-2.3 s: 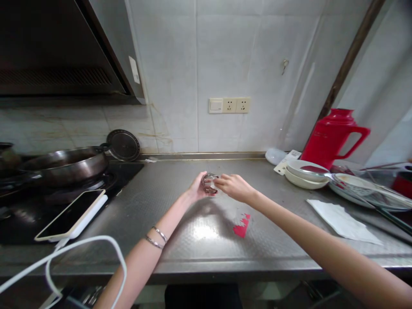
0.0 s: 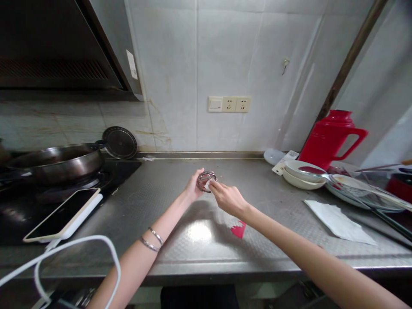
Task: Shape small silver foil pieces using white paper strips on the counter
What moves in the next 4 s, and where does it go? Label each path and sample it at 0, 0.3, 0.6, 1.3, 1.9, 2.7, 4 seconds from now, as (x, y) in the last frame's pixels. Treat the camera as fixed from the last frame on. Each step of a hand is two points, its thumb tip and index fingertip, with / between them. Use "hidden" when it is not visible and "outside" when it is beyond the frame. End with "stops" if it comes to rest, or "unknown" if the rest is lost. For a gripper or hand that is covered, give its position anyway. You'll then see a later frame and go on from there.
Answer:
right hand: (217, 194)/(209, 189) (205, 194)/(205, 189) (213, 195)/(210, 195) (207, 197)/(203, 190) (219, 192)/(214, 192) (218, 193)/(212, 193) (218, 191)/(217, 195)

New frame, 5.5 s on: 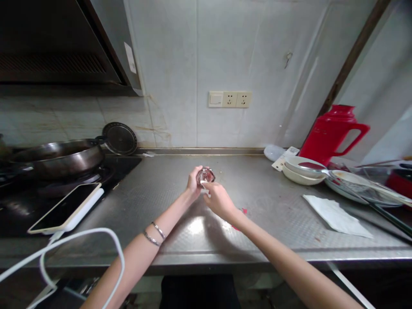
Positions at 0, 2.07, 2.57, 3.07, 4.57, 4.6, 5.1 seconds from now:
small shiny faceted glass cup: (205, 177) hidden (206, 180) (202, 178) (212, 191) (211, 190) (211, 181)
small folded white paper: (203, 183) (210, 182) (206, 178) (200, 168) (211, 180) (212, 180) (208, 184)
right hand: (209, 194)/(203, 193) (216, 192)/(206, 184) (214, 181)/(206, 176) (203, 176)/(195, 171) (223, 188)/(210, 186) (224, 188)/(211, 186) (219, 194)/(210, 194)

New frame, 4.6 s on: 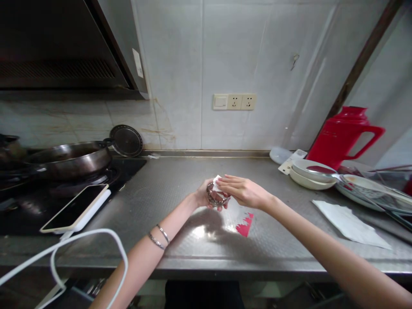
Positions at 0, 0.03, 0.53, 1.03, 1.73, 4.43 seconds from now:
small shiny faceted glass cup: (218, 195) (217, 193) (216, 184) (213, 184) (212, 182) (211, 181)
left hand: (218, 180)/(228, 196) (218, 179)/(228, 197) (210, 174)/(222, 181) (207, 173)/(215, 181) (205, 173)/(217, 179) (205, 173)/(217, 177)
right hand: (230, 192)/(216, 189) (231, 192)/(218, 189) (226, 197)/(216, 197) (223, 183)/(214, 187) (229, 200)/(218, 191) (236, 190)/(220, 185)

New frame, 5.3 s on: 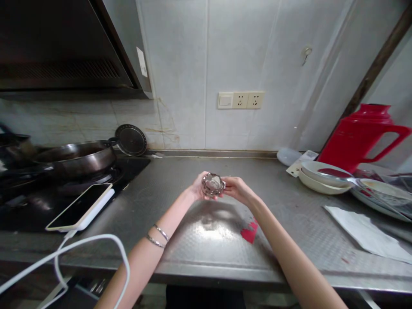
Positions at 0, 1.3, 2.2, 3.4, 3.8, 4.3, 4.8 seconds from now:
small folded white paper: (218, 182) (226, 177) (218, 173) (224, 174) (218, 174) (224, 170) (216, 172)
left hand: (212, 173)/(223, 186) (227, 192)/(211, 169) (224, 196)/(220, 178) (225, 197)/(222, 182) (225, 197)/(222, 178) (225, 196)/(224, 183) (220, 183)/(221, 180)
right hand: (221, 180)/(218, 182) (221, 180)/(225, 172) (222, 176)/(215, 174) (230, 172)/(222, 175) (224, 177)/(216, 174) (231, 169)/(223, 171) (224, 181)/(215, 174)

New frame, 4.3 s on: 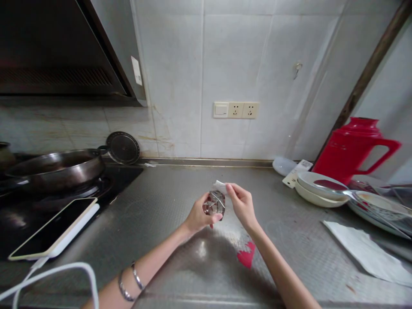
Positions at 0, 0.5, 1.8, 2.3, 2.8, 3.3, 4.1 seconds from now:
small shiny faceted glass cup: (214, 204) (210, 200) (210, 196) (209, 197) (212, 196) (210, 200) (213, 201)
small folded white paper: (220, 186) (212, 189) (221, 188) (213, 184) (217, 184) (220, 185) (222, 185)
left hand: (222, 216)/(220, 200) (216, 201)/(216, 196) (219, 205)/(214, 192) (212, 195)/(217, 195) (218, 221)/(207, 177) (221, 218)/(210, 187) (223, 218)/(212, 190)
right hand: (227, 186)/(219, 186) (220, 199)/(211, 192) (229, 189)/(222, 189) (213, 207)/(212, 183) (211, 203)/(213, 182) (225, 188)/(218, 189) (227, 189)/(219, 186)

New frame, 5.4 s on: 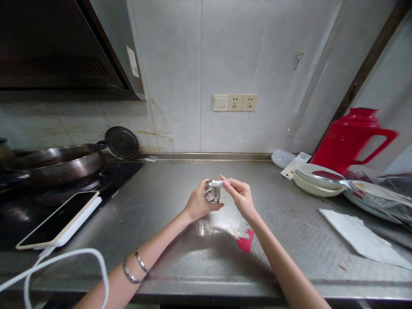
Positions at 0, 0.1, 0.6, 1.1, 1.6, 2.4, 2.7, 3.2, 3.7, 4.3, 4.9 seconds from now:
small folded white paper: (216, 183) (221, 175) (210, 181) (205, 178) (202, 187) (209, 183) (205, 193) (209, 183) (220, 173) (205, 194) (213, 176)
left hand: (224, 206)/(212, 182) (225, 208)/(214, 183) (220, 194)/(212, 182) (219, 200)/(209, 184) (217, 200)/(212, 186) (223, 199)/(216, 186) (218, 197)/(214, 189) (219, 193)/(213, 189) (222, 198)/(212, 188) (218, 197)/(212, 191) (221, 197)/(210, 180)
right hand: (223, 182)/(215, 184) (226, 178)/(219, 179) (218, 189)/(208, 182) (213, 181)/(203, 177) (210, 194)/(200, 190) (217, 188)/(207, 183) (214, 196)/(203, 194) (218, 189)/(208, 184) (226, 176)/(219, 172) (214, 197)/(203, 195) (214, 189)/(209, 175)

